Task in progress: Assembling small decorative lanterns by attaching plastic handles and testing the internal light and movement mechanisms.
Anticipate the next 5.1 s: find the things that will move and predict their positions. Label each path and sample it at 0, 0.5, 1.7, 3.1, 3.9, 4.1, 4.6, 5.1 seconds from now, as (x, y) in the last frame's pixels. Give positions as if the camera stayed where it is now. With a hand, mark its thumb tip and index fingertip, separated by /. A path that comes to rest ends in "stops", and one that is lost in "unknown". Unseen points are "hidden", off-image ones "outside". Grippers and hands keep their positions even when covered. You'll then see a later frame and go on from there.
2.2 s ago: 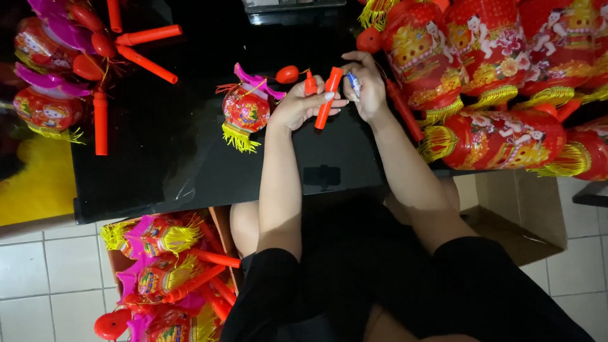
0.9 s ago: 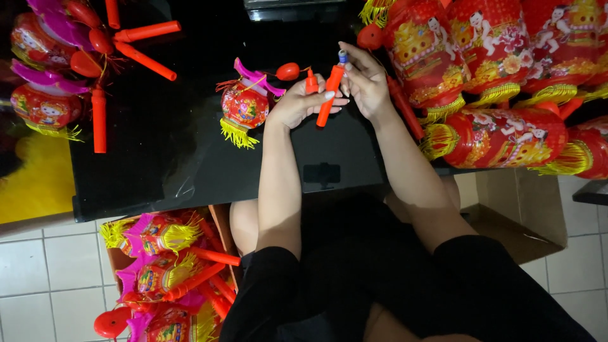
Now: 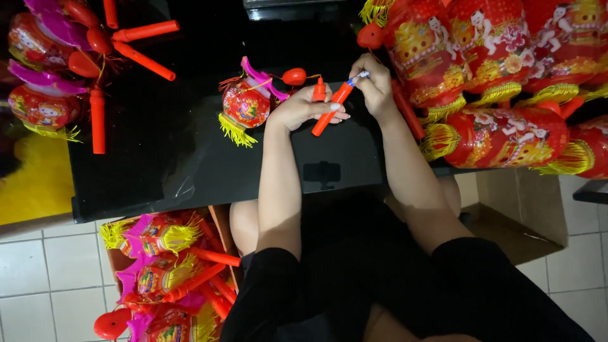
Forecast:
red plastic handle tube: (332, 109) (330, 105) (344, 107) (343, 98) (342, 106) (342, 104) stops
red handle cap with yellow wire: (319, 91) (316, 86) (316, 83) (318, 78) (322, 79) (322, 77) stops
left hand: (339, 107)/(328, 104) (336, 100)/(329, 96) (327, 82)/(327, 75) (332, 81)/(323, 67) (330, 89)/(323, 70) (331, 88)/(324, 67) (330, 82)/(323, 65) (327, 78)/(322, 63)
right hand: (356, 79)/(353, 79) (338, 76)/(347, 41) (337, 98)/(338, 85) (333, 100)/(333, 91) (335, 104)/(337, 95) (338, 96)/(331, 93) (338, 94)/(331, 92) (338, 91)/(335, 84)

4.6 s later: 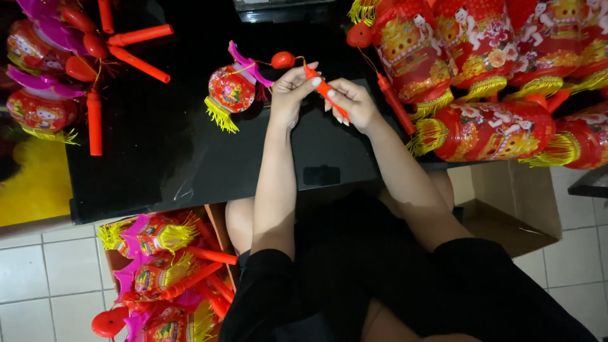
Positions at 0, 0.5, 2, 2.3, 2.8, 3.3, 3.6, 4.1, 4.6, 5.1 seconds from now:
small round red lantern with magenta top and yellow fringe: (232, 89) (232, 89) (232, 89) (232, 89) (232, 89) (232, 89) (232, 89) (258, 73) (299, 98) (307, 103)
red plastic handle tube: (334, 101) (332, 97) (335, 105) (337, 103) (329, 100) (335, 104) (337, 96) (344, 89) (345, 90) (351, 97)
red handle cap with yellow wire: (313, 75) (311, 72) (312, 73) (314, 74) (311, 71) (317, 74) (326, 66) (334, 64) stops
left hand: (321, 80)/(314, 64) (318, 77)/(313, 62) (319, 80)/(316, 67) (317, 82)/(318, 64) (319, 79)/(315, 64) (320, 85)/(321, 62) (309, 92)/(307, 75) (277, 76)/(235, 40) (279, 100)/(290, 90) (288, 113)/(296, 92)
right hand: (329, 92)/(323, 90) (330, 89)/(326, 83) (325, 96)/(323, 91) (333, 82)/(314, 91) (315, 97)/(328, 89) (334, 82)/(326, 89) (332, 85)/(326, 79) (343, 76)/(330, 82) stops

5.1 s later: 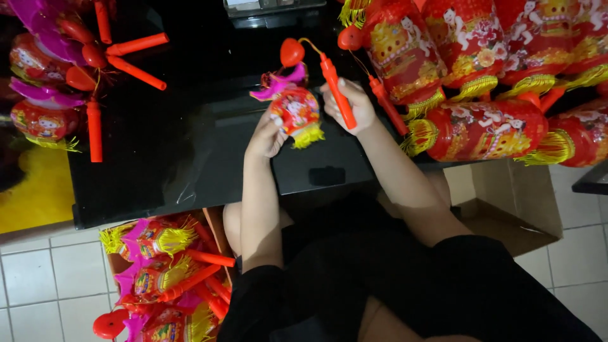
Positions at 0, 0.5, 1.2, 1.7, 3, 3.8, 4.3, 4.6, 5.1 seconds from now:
small round red lantern with magenta top and yellow fringe: (295, 110) (304, 118) (304, 118) (306, 117) (303, 113) (315, 151) (320, 164) (317, 161) (316, 160)
red plastic handle tube: (342, 102) (337, 108) (338, 100) (337, 100) (332, 110) (344, 130) (346, 143) stops
red handle cap with yellow wire: (328, 67) (325, 74) (324, 67) (326, 66) (328, 75) (358, 167) (358, 180) (357, 176) (356, 174)
left hand: (281, 119)/(289, 97) (293, 131)/(302, 101) (295, 130)/(305, 99) (298, 131)/(303, 102) (291, 123)/(292, 96) (315, 161)/(320, 156) (318, 181)/(329, 190) (315, 175)/(327, 184) (314, 174)/(325, 181)
right hand: (337, 81)/(322, 87) (335, 86)/(321, 97) (338, 75)/(330, 102) (337, 74)/(329, 98) (328, 87)/(317, 86) (350, 164)/(343, 143) (356, 183)/(343, 159) (353, 181)/(341, 155) (349, 176)/(341, 152)

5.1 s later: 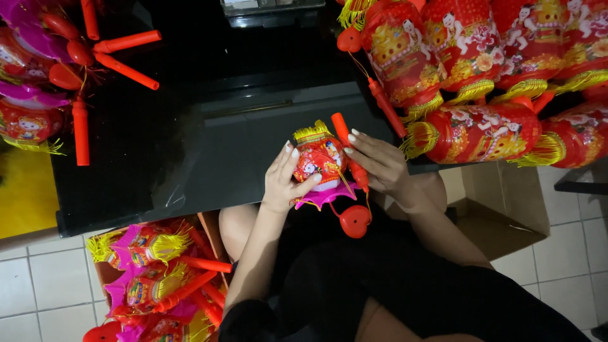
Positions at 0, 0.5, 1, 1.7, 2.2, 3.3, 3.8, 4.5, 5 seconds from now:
small round red lantern with magenta top and yellow fringe: (318, 161) (314, 155) (316, 154) (316, 162) (315, 146) (254, 122) stops
red plastic handle tube: (346, 142) (347, 137) (344, 138) (353, 163) (354, 154) (344, 126) (344, 122) (347, 112) (349, 106)
red handle cap with yellow wire: (360, 176) (359, 171) (358, 171) (354, 131) (344, 134) (335, 101) (335, 94) (323, 88) (318, 87)
left hand: (315, 175)/(327, 182) (308, 181)/(322, 171) (299, 198)/(320, 172) (331, 186)/(313, 147) (282, 137)/(326, 147) (309, 150)/(305, 142) (338, 101)/(343, 87) (326, 92)/(331, 84) (323, 89)/(324, 84)
right hand: (353, 177)/(345, 153) (347, 161)/(344, 144) (351, 172)/(340, 145) (350, 153)/(347, 147) (354, 135)/(341, 143) (342, 115)/(334, 120) (343, 112)/(338, 126) (342, 117)/(346, 102) (359, 113)/(363, 105)

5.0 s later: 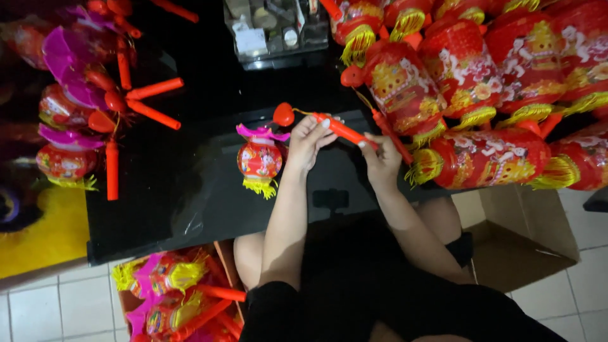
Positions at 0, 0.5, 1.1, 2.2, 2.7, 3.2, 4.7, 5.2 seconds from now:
red plastic handle tube: (353, 136) (351, 132) (349, 131) (347, 125) (346, 124) (328, 136) (320, 125) (320, 123)
red handle cap with yellow wire: (323, 120) (318, 117) (314, 117) (311, 111) (309, 109) stops
left hand: (328, 121)/(329, 116) (323, 119)/(323, 114) (321, 117)/(321, 111) (316, 111)/(314, 111) (315, 109)/(319, 106) (298, 103)/(314, 106) stops
right hand: (364, 142)/(367, 134) (357, 139)/(361, 136) (353, 140)/(359, 134) (349, 128)/(351, 131) (348, 128)/(351, 128) (331, 148)/(330, 142) (306, 134)/(320, 118) (313, 131)/(316, 115)

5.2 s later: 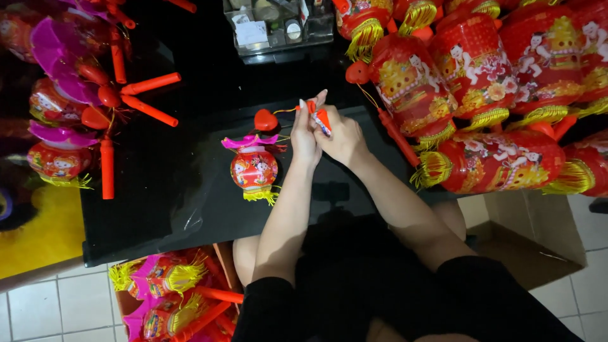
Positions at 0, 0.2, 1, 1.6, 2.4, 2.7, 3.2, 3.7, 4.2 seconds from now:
red plastic handle tube: (324, 120) (325, 118) (331, 114) (328, 122) (334, 124) (342, 125) stops
left hand: (304, 101)/(318, 97) (306, 102)/(321, 99) (295, 100)/(304, 101) (297, 100)/(305, 105) (306, 102)/(309, 103) (315, 104)/(317, 104) (320, 107)/(321, 102) (323, 107)/(318, 94) (325, 110)/(320, 95)
right hand: (317, 128)/(320, 111) (319, 129)/(320, 110) (321, 116)/(326, 102) (327, 126)/(329, 120) (333, 127)/(332, 122) (344, 126)/(342, 120) (340, 130)/(343, 118) stops

